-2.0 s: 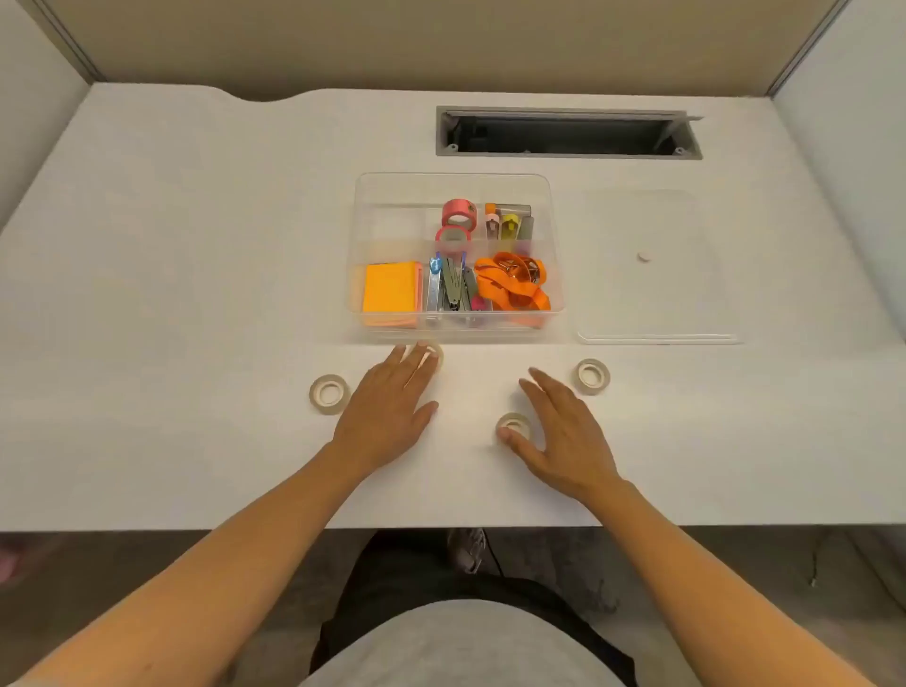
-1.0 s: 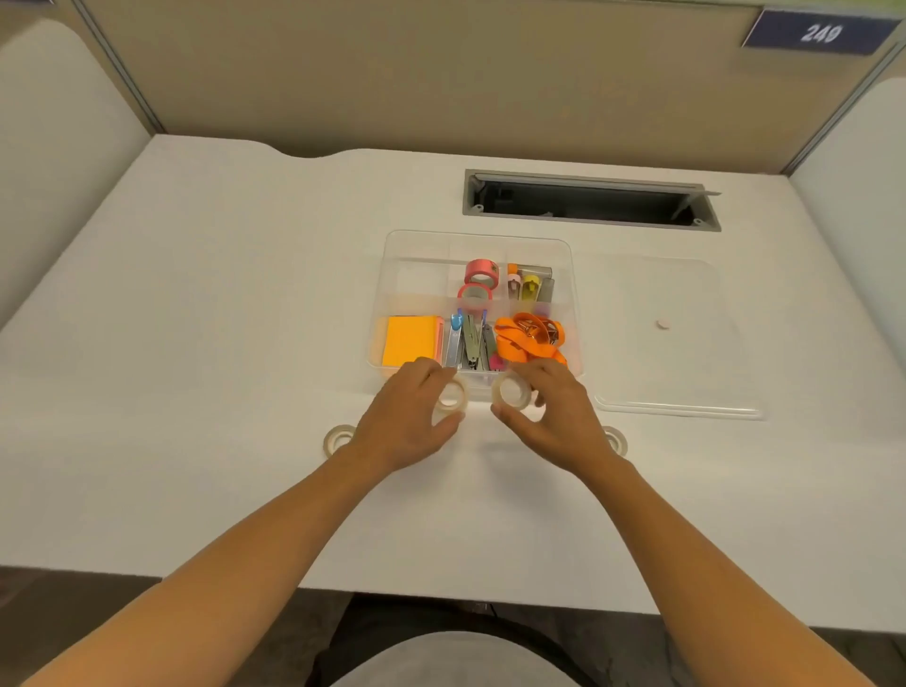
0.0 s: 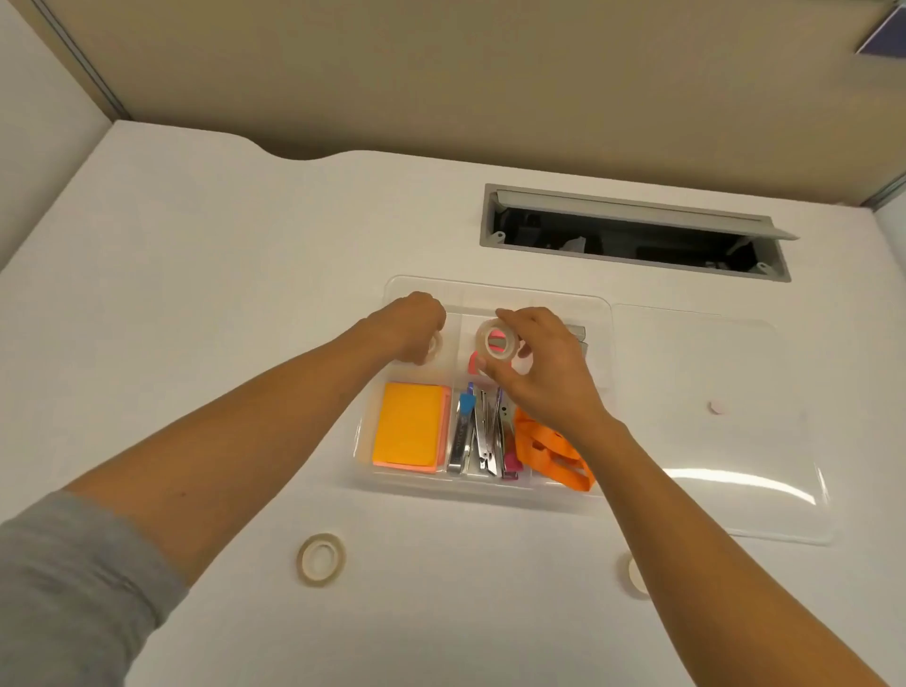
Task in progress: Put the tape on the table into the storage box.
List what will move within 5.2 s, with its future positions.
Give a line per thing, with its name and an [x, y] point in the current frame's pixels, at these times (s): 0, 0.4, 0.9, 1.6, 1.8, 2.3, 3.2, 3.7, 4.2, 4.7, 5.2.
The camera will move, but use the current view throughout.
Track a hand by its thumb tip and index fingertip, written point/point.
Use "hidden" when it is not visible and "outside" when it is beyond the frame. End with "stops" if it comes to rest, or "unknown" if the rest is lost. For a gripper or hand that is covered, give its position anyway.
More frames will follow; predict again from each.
small roll of clear tape: [495, 340] [473, 318] [428, 310] [418, 316] [417, 316] [418, 319] [422, 326] [422, 326] [422, 326] [422, 326] hidden
small roll of clear tape: [321, 559] [321, 559] [321, 559] [321, 559] [321, 559] [321, 559] [321, 559] [325, 562] [326, 556] [395, 418] [427, 327]
small roll of clear tape: [634, 574] [634, 574] [634, 574] [634, 574] [634, 574] [634, 574] [634, 574] [640, 576] [587, 575] [527, 450] [503, 368]
left hand: [424, 360]/[434, 329] [415, 334]/[434, 305] [385, 316]/[378, 300] [387, 319]/[376, 302] [389, 321]/[379, 304] [388, 322]/[377, 303] [326, 419]/[323, 412] [347, 578]/[336, 523] [351, 564]/[339, 521] [416, 429]/[404, 390] [447, 356]/[424, 324]
right hand: [480, 356]/[497, 313] [459, 337]/[473, 290] [444, 321]/[435, 305] [428, 334]/[424, 309] [430, 338]/[420, 311] [429, 340]/[425, 320] [579, 412]/[575, 400] [607, 587]/[640, 546] [562, 584]/[574, 543] [507, 462]/[512, 422] [488, 374]/[497, 340]

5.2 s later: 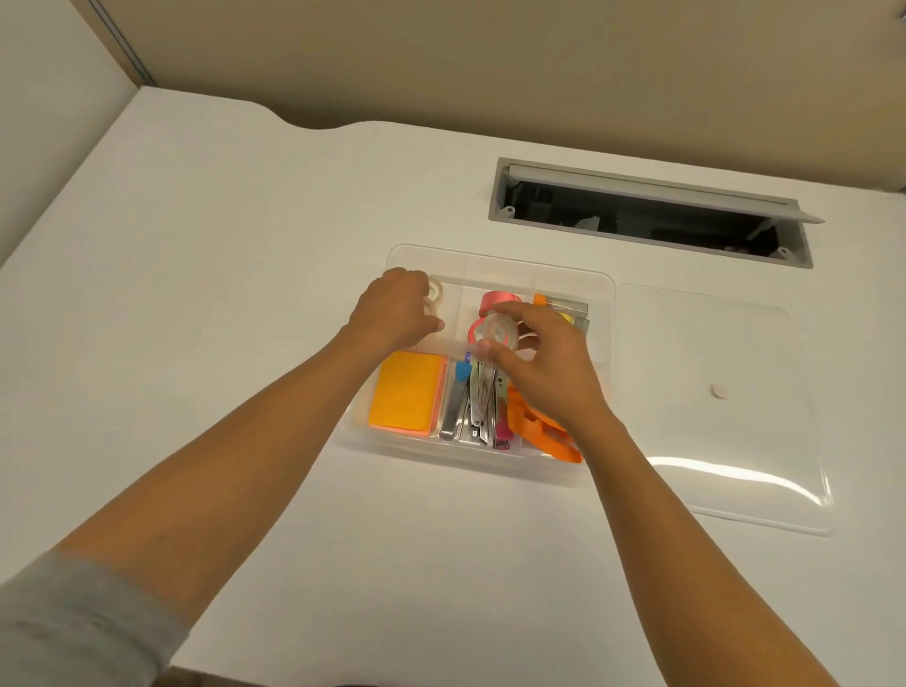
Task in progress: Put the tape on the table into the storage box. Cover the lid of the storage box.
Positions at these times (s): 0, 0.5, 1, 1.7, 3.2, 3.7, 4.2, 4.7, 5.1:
small roll of clear tape: [428, 295] hidden hidden [418, 322] stops
small roll of clear tape: [497, 334] [496, 324] [491, 320] [469, 291] [422, 288] stops
left hand: [446, 324]/[425, 293] [449, 335]/[428, 302] [442, 334]/[428, 302] [411, 276]/[399, 265] [389, 286]/[377, 276] [385, 283]/[373, 274] [382, 359]/[362, 333] [372, 379]/[362, 345] [373, 382]/[362, 345]
right hand: [481, 340]/[492, 308] [481, 330]/[491, 299] [473, 327]/[484, 296] [450, 304]/[461, 273] [430, 297]/[426, 284] [469, 280]/[472, 261] [695, 462]/[699, 458] [696, 532]/[711, 524] [704, 528]/[710, 528]

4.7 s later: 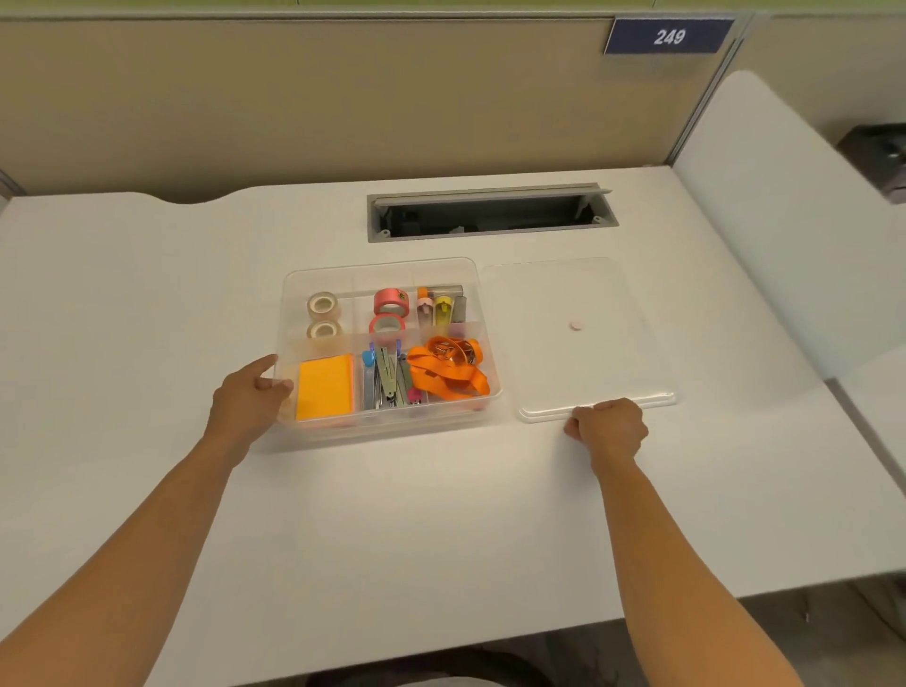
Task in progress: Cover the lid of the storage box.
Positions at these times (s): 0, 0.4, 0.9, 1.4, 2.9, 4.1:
clear plastic storage box lid: [578, 333] [574, 335] [583, 280] [437, 191] [389, 334] [393, 347]
left hand: [290, 378]/[275, 356] [291, 381]/[276, 356] [291, 382]/[278, 357] [215, 299]/[242, 316] [280, 375]/[277, 368] [309, 321]/[279, 299]
right hand: [581, 425]/[590, 415] [583, 416]/[589, 418] [601, 355]/[616, 354] [543, 261]/[550, 254] [493, 320]/[488, 298] [461, 290]/[470, 271]

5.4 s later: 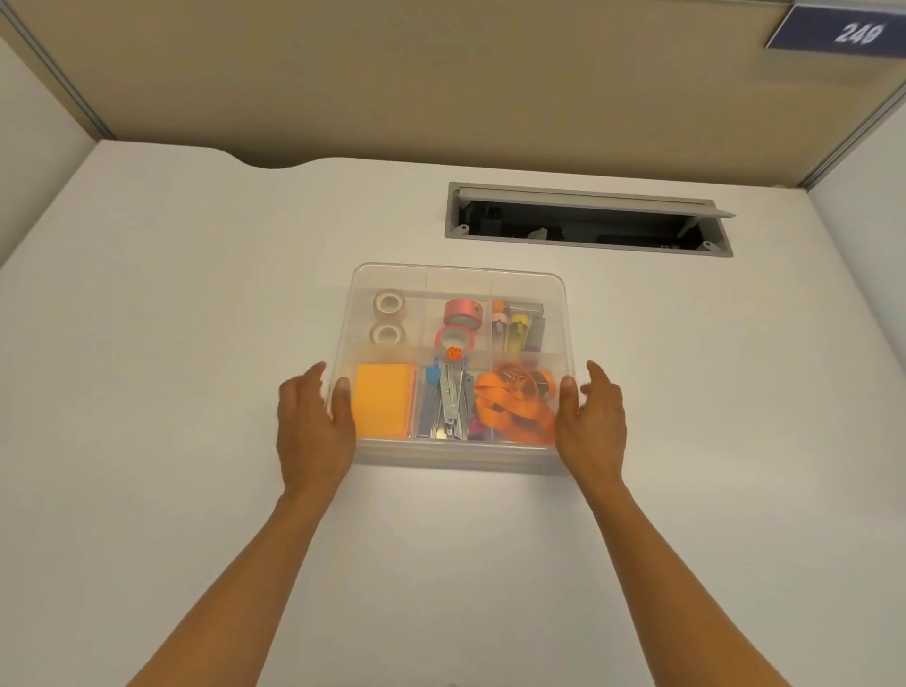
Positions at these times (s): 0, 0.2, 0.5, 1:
left hand: [340, 382]/[321, 368] [320, 391]/[327, 411] [327, 392]/[329, 416] [327, 394]/[330, 412]
right hand: [570, 380]/[588, 366] [577, 390]/[575, 408] stops

